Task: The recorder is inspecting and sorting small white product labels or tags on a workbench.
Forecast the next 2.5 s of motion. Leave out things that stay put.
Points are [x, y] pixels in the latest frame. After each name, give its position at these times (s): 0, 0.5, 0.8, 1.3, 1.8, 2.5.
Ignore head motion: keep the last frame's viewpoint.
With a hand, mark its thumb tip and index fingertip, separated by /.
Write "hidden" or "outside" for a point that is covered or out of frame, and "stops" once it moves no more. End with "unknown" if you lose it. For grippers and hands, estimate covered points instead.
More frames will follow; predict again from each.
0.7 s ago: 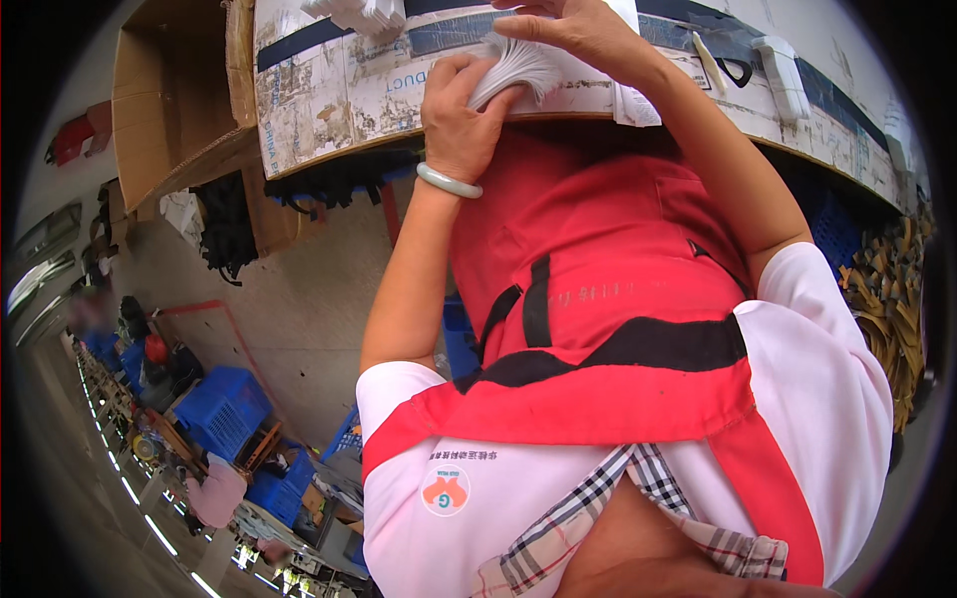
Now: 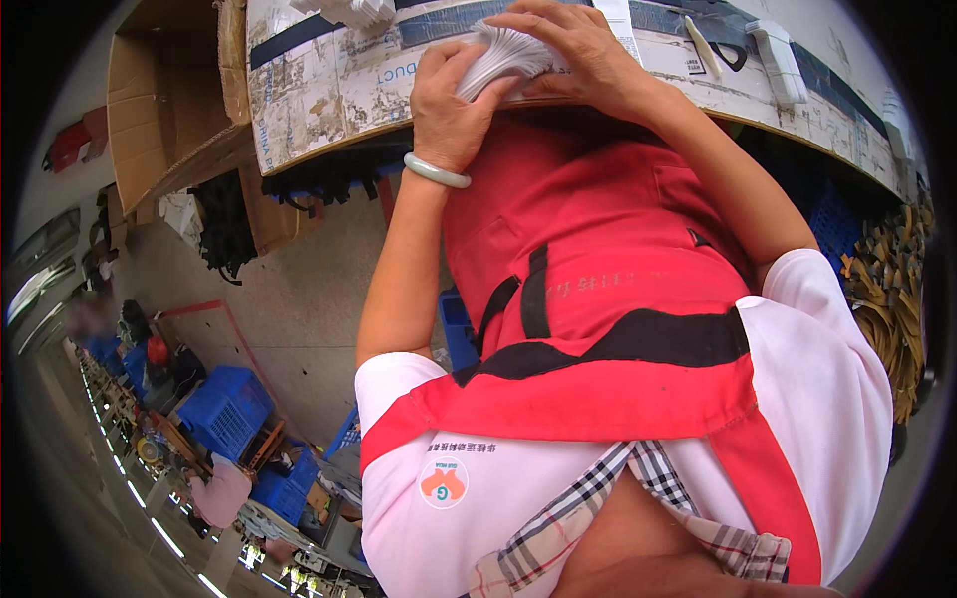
right hand: [533, 89]/[498, 21] [536, 15]/outside [520, 9]/outside outside [510, 85]/[443, 43] [532, 68]/[508, 28]

